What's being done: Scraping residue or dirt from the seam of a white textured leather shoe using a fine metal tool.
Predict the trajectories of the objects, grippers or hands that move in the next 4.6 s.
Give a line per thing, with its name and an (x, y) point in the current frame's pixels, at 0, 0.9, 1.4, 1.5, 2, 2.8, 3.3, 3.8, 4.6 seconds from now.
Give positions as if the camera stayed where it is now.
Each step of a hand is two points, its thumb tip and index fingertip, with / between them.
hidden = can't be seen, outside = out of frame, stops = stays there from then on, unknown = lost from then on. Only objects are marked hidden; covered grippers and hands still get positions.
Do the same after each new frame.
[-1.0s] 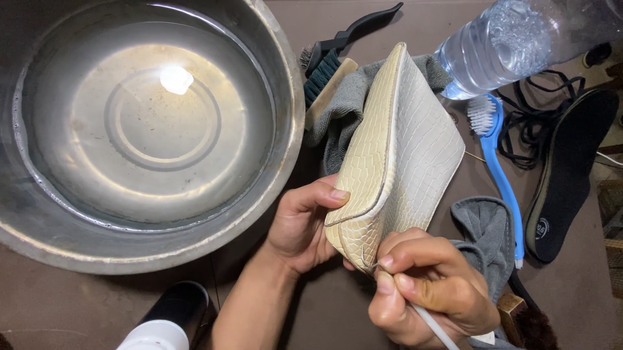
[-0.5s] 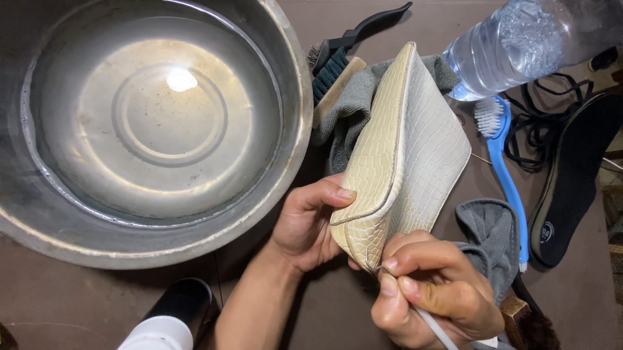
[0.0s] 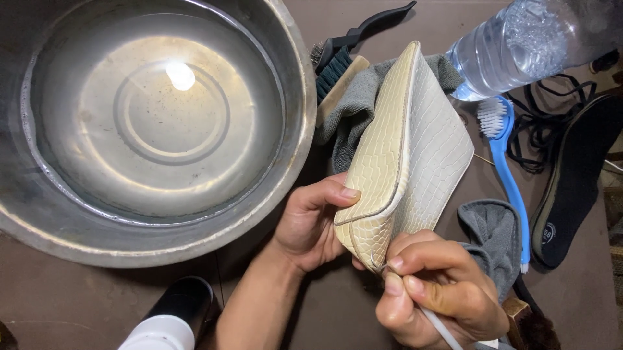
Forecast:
fine metal tool with white handle: (431, 316) (413, 325) (411, 323) (412, 323) (412, 325) (413, 325) (416, 324) (415, 324) (423, 331)
right hand: (389, 279)/(408, 282) (378, 287)/(400, 292) (379, 284)/(399, 291) (377, 285)/(398, 290) (381, 282)/(398, 291) (380, 282)/(400, 292) (380, 281)/(404, 291) stops

